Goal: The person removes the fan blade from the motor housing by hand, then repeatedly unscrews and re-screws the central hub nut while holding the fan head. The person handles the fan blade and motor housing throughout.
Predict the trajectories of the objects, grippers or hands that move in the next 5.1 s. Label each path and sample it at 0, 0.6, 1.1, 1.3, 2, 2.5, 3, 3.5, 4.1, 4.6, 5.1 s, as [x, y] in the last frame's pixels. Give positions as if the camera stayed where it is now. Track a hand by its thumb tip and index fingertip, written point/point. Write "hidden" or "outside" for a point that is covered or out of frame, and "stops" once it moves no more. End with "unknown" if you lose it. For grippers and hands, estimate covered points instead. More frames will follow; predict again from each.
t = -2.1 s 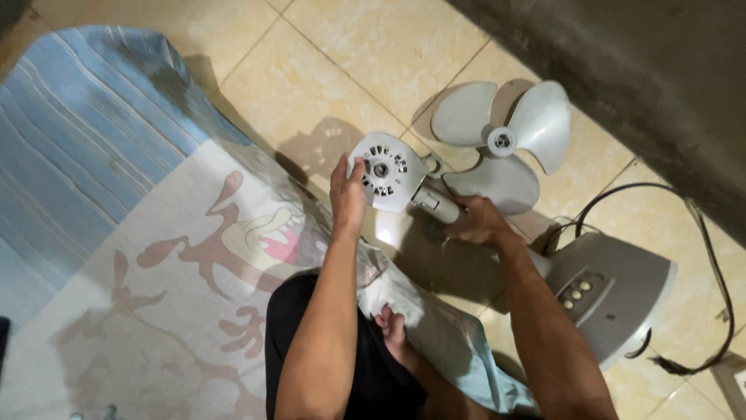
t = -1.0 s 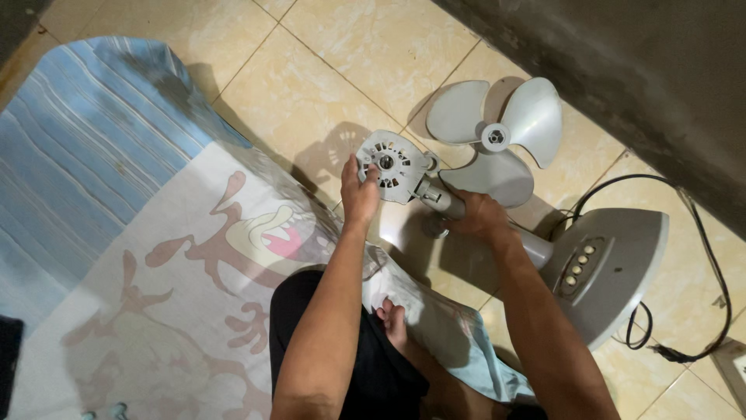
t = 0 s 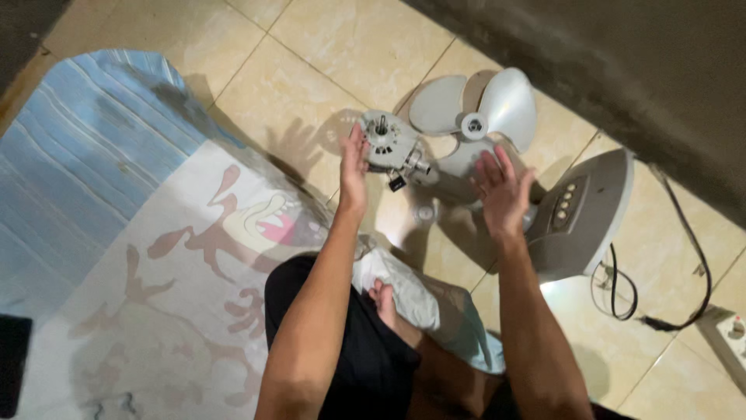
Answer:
grey table fan body (motor housing, stand and base): [484, 201] [484, 201] [484, 201] [484, 201] [484, 201] [495, 222] [494, 220] [492, 223] [482, 227] [471, 221] [463, 218]
left hand: [343, 142]/[357, 124] [318, 183]/[364, 151] [441, 224]/[425, 159] [451, 247]/[448, 181] [360, 176]/[370, 152] [364, 161]/[343, 153] [364, 165]/[355, 156] [362, 171]/[354, 161] [327, 148]/[329, 163] [321, 142]/[324, 136] [306, 146]/[308, 140]
right hand: [536, 173]/[497, 149] [579, 214]/[521, 172] [494, 232]/[506, 175] [471, 245]/[491, 190] [561, 224]/[541, 184] [457, 213]/[478, 180] [443, 220]/[452, 184] [441, 219]/[446, 183] [431, 221]/[439, 186] [420, 215]/[434, 183] [418, 214]/[431, 181]

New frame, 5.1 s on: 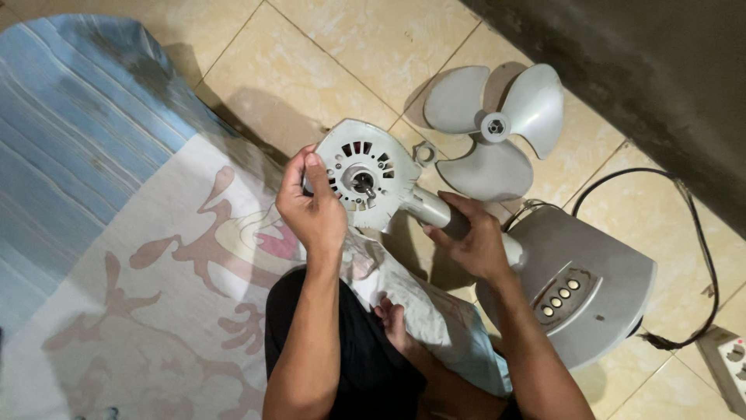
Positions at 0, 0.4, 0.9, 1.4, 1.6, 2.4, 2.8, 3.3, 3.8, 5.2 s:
grey table fan body (motor housing, stand and base): [473, 233] [470, 228] [463, 214] [441, 212] [437, 218] [465, 277] [481, 315] [470, 322] [455, 319] [434, 312]
grey star-shaped plastic hub nut: [424, 153] [424, 153] [437, 161] [435, 154] [429, 168] [475, 181] [468, 195] [453, 214] [437, 213] [394, 206]
left hand: [313, 157]/[316, 148] [311, 158]/[315, 149] [310, 160]/[315, 152] [307, 160]/[311, 154] [307, 159]/[312, 152] [312, 159]/[314, 152] [314, 165]/[316, 156] [313, 167]/[317, 156] [315, 168]/[318, 158] [324, 171]/[331, 152]
right hand: [428, 230]/[443, 195] [455, 174]/[458, 157] [438, 178]/[431, 154] [444, 174]/[432, 149] [429, 184]/[427, 160] [499, 204]/[473, 145] [503, 213]/[463, 159] [494, 239]/[449, 172] [430, 242]/[476, 165] [385, 230]/[410, 171]

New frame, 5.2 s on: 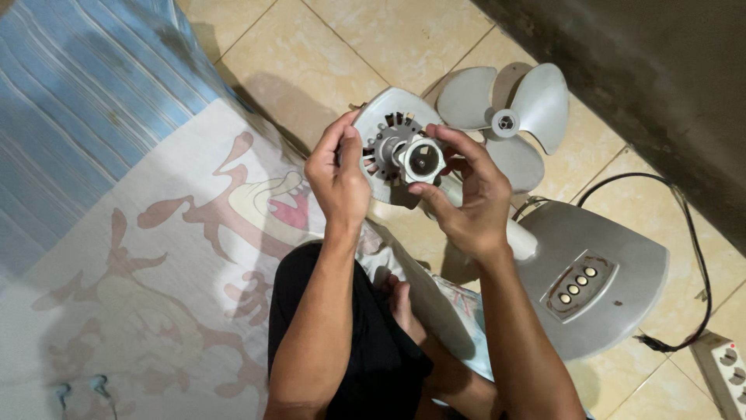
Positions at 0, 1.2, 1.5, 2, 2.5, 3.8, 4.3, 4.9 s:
grey star-shaped plastic hub nut: [422, 161] [406, 151] stops
right hand: [409, 188]/[441, 128] [400, 179]/[421, 124] [398, 179]/[419, 124] [393, 181]/[417, 121] [388, 183]/[407, 130] [393, 197]/[406, 128] [405, 185]/[406, 131] [399, 185]/[415, 132]

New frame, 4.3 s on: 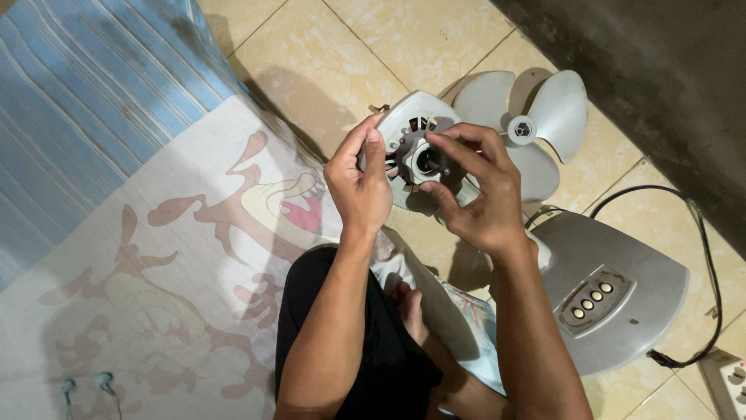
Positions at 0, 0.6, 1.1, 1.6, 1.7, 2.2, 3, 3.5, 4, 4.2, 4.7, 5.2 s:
right hand: [423, 190]/[429, 136] [417, 190]/[437, 137] [409, 190]/[442, 136] [406, 204]/[443, 128] [415, 198]/[438, 133] [415, 190]/[430, 139] [405, 186]/[441, 131] [423, 194]/[430, 133] [409, 188]/[439, 139] [411, 203]/[440, 128] [419, 195]/[429, 141] [415, 196]/[443, 126]

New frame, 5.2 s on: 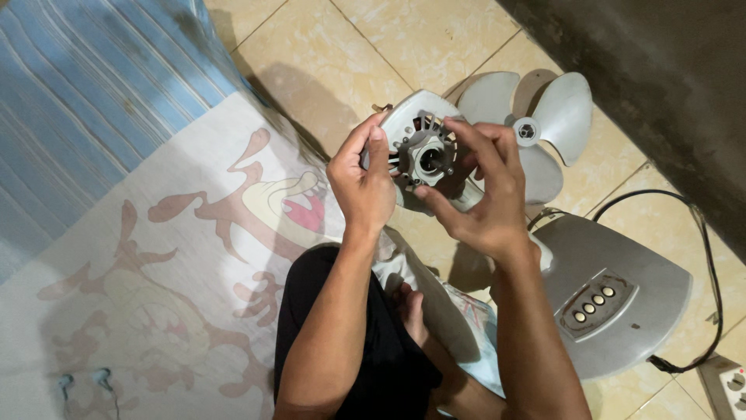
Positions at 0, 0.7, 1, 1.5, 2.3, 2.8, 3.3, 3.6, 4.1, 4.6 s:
right hand: [420, 195]/[449, 125] [412, 186]/[445, 138] [411, 196]/[448, 126] [416, 192]/[439, 138] [423, 192]/[437, 137] [409, 187]/[446, 132] [430, 191]/[428, 143] [416, 195]/[439, 137] stops

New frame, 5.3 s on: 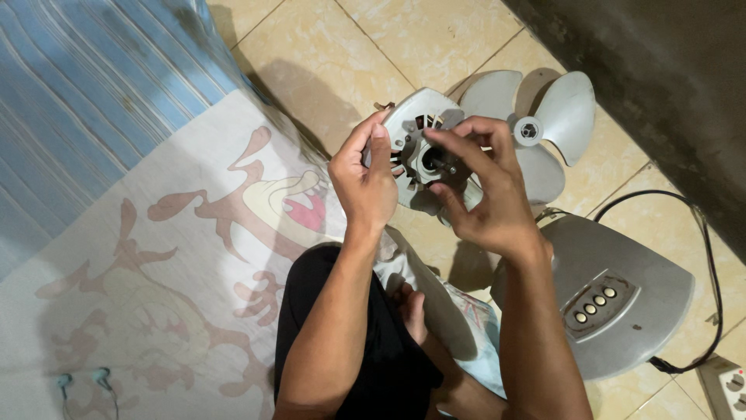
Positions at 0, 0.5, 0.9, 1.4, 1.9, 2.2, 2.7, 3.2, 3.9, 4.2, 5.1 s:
right hand: [430, 193]/[430, 137] [432, 189]/[440, 136] [411, 193]/[443, 130] [430, 193]/[438, 137] [405, 195]/[451, 124] [435, 190]/[439, 131] [415, 189]/[443, 137] [425, 195]/[437, 131] [413, 195]/[445, 130] [429, 193]/[434, 135] [428, 192]/[431, 135]

